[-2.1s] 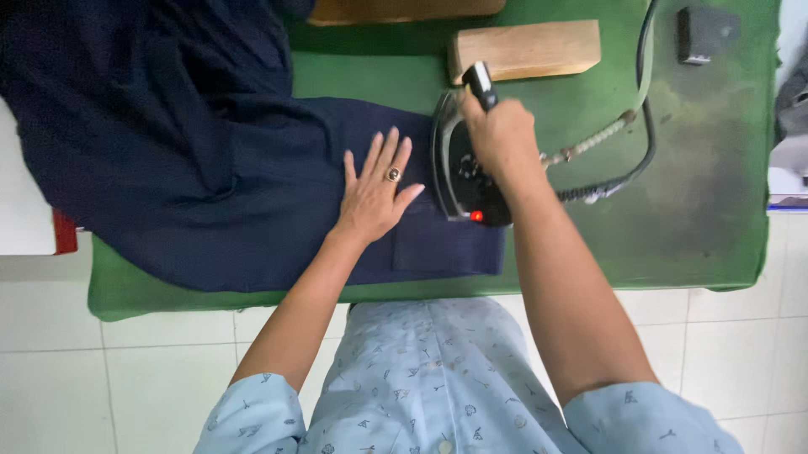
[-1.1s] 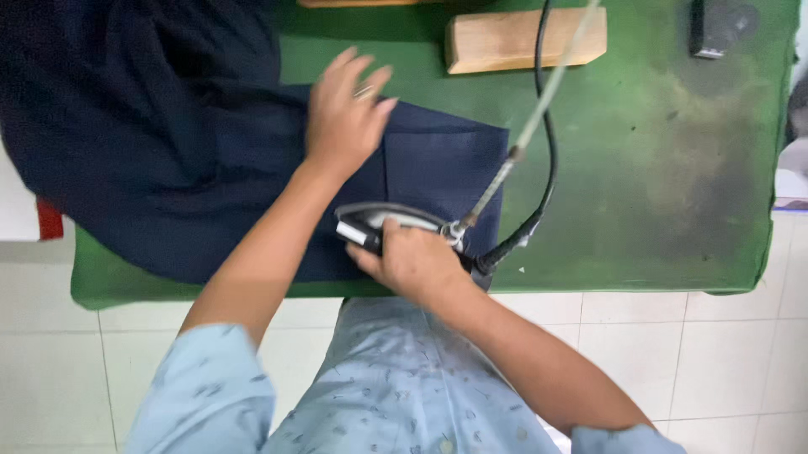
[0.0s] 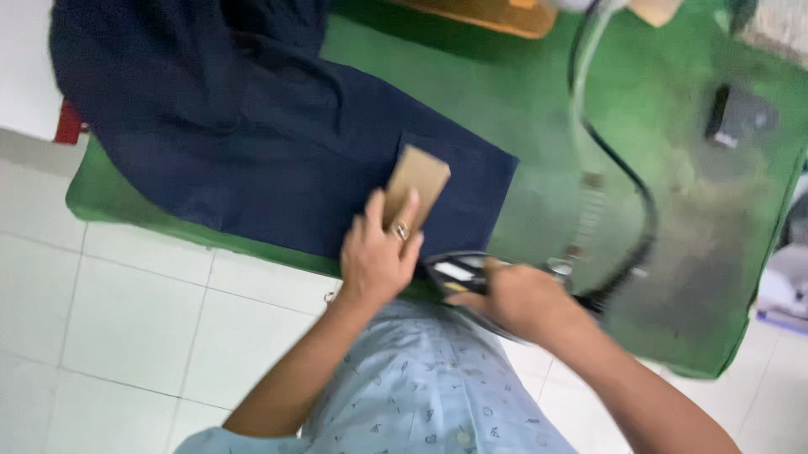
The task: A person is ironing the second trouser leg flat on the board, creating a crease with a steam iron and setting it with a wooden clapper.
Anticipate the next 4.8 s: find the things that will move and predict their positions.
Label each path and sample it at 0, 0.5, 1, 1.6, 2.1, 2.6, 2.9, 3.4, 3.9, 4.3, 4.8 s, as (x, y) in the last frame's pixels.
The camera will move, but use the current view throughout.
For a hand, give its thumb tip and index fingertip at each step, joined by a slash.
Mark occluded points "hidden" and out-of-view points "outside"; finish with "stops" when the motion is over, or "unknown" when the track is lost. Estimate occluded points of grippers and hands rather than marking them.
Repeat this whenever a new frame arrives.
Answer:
black and silver steam iron: (502, 293) (489, 180) (417, 156) (594, 189) (741, 191) (751, 166) stops
wooden clapper block: (404, 212) (377, 258) (360, 275) (403, 157) (472, 185) (387, 178) (471, 106) (520, 59) stops
navy blue trousers: (252, 126) (252, 126) (252, 126) (252, 126) (252, 126) (252, 126) (252, 126) (252, 126) (293, 137) (295, 143) (355, 156)
left hand: (417, 235)/(415, 192) (399, 274)/(392, 239) (384, 295)/(372, 262) (424, 187)/(418, 148) (491, 214)/(496, 171) (421, 193)/(410, 151) (489, 138)/(487, 104) (397, 178)/(373, 168) (538, 263)/(545, 248) (358, 201)/(360, 161) (468, 249)/(469, 204)
right hand: (455, 300)/(493, 287) (455, 181)/(499, 176) (371, 142)/(409, 132) (601, 141)/(619, 174) (806, 133)/(794, 173) outside (650, 194)/(681, 182) (562, 216)/(559, 217) (538, 228)/(532, 223) (597, 247)/(593, 261) (691, 270)/(700, 289)

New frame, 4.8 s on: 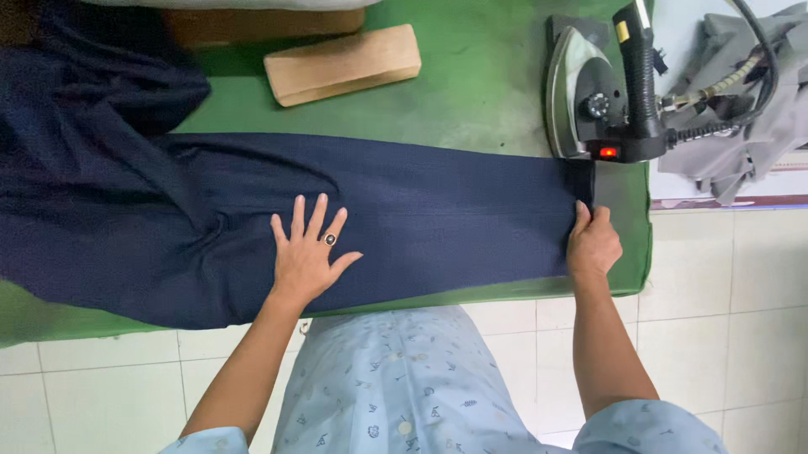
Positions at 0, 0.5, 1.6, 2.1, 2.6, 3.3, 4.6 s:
black and silver steam iron: (598, 101) (598, 101) (600, 89) outside (580, 24) stops
navy blue trousers: (215, 208) (225, 219) (225, 219) (225, 219) (225, 219) (205, 211) (244, 215)
left hand: (358, 260)/(343, 217) (417, 257)/(410, 212) (463, 237)/(457, 195) (466, 236)/(453, 186) (448, 232)/(435, 194) (186, 199)/(135, 200) (264, 301)/(259, 265)
right hand: (578, 206)/(593, 221) (449, 162)/(484, 124) (616, 92)/(658, 66) outside (546, 61)/(577, 13) (303, 257)/(287, 220) (247, 261)/(236, 233)

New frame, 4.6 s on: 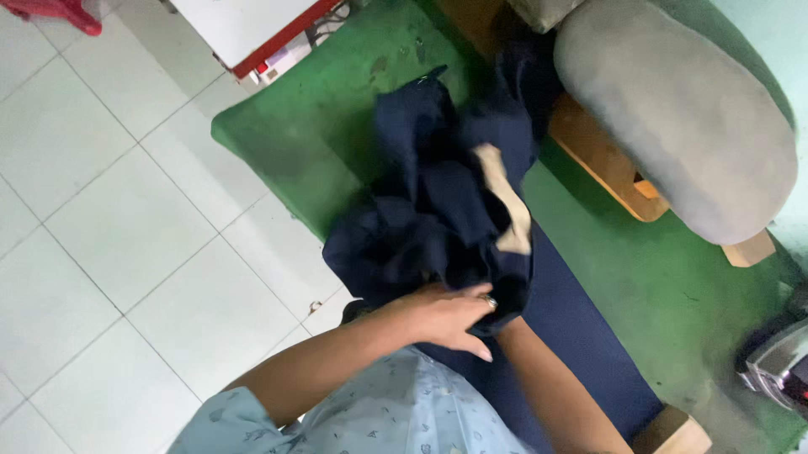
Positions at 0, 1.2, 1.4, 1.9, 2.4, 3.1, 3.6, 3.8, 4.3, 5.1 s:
navy blue trousers: (461, 246) (450, 238) (445, 238) (445, 254) (452, 250) (452, 254) (454, 257) (453, 257) (451, 256) (446, 209)
left hand: (492, 354)/(484, 313) (324, 172)/(298, 153) (431, 245)/(411, 229) (442, 257)/(433, 259) (430, 194)/(402, 162) (448, 277)/(445, 274) (449, 281)/(443, 264) (441, 266)/(435, 265) (435, 245)/(427, 243) (336, 164)/(321, 149)
right hand: (449, 285)/(457, 259) (531, 276)/(536, 273) (538, 280)/(549, 259) (474, 223)/(463, 204) (456, 276)/(464, 244) (466, 262)/(462, 252) (467, 263)/(462, 252) (454, 252)/(449, 250) (518, 278)/(534, 262) (498, 253)/(494, 248)

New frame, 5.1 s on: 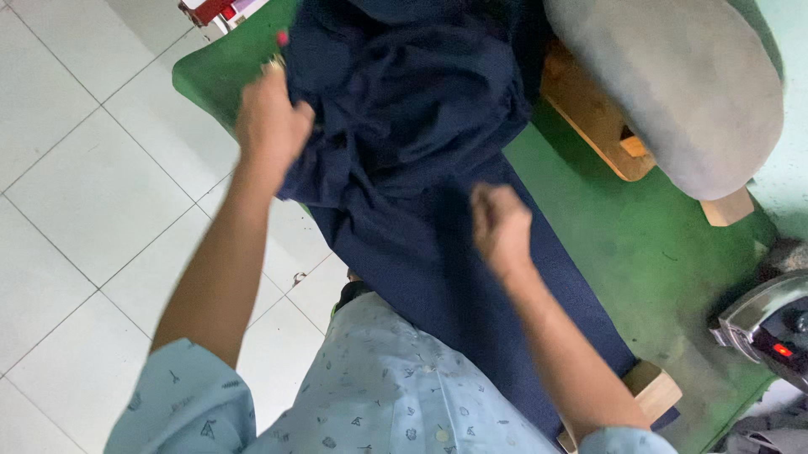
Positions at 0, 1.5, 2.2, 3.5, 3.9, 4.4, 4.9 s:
navy blue trousers: (423, 164) (436, 163) (415, 159) (420, 160) (409, 156) stops
left hand: (303, 110)/(286, 93) (460, 241)/(460, 190) (286, 154)/(252, 152) (208, 43)/(188, 44) (288, 133)/(260, 121) (338, 208)/(324, 220) (498, 282)/(515, 267)
right hand: (473, 201)/(469, 197) (511, 160)/(532, 146) (423, 205)/(434, 177) (392, 214)/(428, 181) (396, 210)/(429, 178) (401, 212)/(431, 178) (582, 365)/(639, 368)

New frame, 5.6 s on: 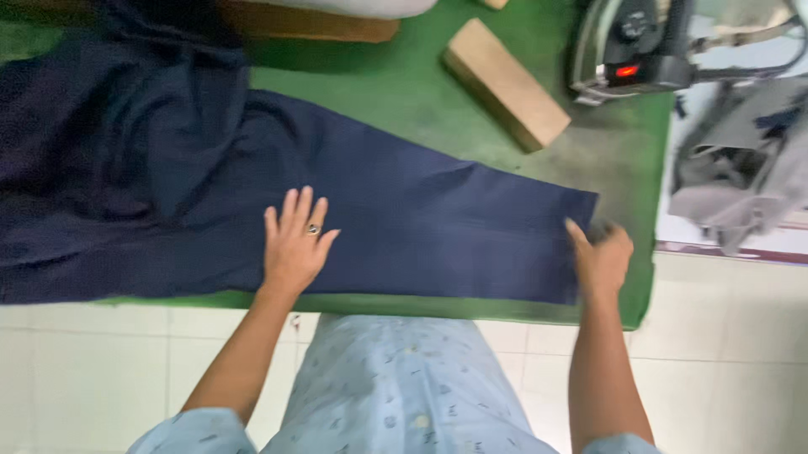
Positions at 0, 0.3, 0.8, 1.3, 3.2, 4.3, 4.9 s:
navy blue trousers: (240, 183) (256, 192) (249, 193) (251, 195) (276, 175) (241, 192) (239, 192)
left hand: (336, 239)/(324, 209) (270, 207)/(262, 187) (272, 207)/(250, 176) (313, 242)/(302, 208) (296, 210)/(303, 190) (390, 236)/(392, 211) (281, 222)/(257, 183)
right hand: (565, 227)/(601, 224) (581, 250)/(586, 269) (576, 233)/(588, 261) (610, 231)/(621, 259) (715, 189)/(734, 205) (591, 208)/(603, 233) (419, 254)/(432, 212)

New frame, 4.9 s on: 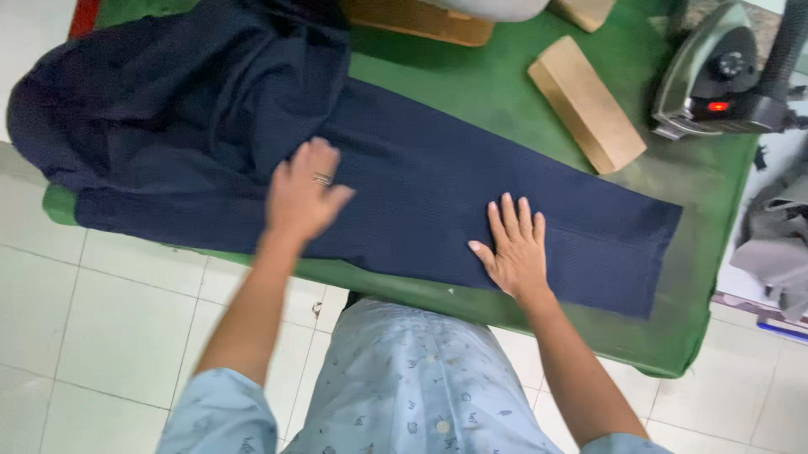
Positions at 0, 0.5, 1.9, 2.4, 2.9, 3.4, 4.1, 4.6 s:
navy blue trousers: (316, 158) (316, 158) (300, 166) (297, 156) (317, 169) stops
left hand: (350, 194)/(336, 154) (281, 263)/(267, 251) (122, 225)/(147, 239) (132, 228)/(84, 252) (355, 204)/(351, 167) (405, 208)/(425, 189) (322, 233)/(304, 199) (351, 212)/(336, 181)
right hand: (473, 250)/(492, 211) (361, 206)/(348, 188) (284, 198)/(281, 176) (283, 214)/(280, 175) (364, 213)/(371, 174) (414, 214)/(430, 181) (598, 266)/(645, 247) (569, 238)/(607, 221)

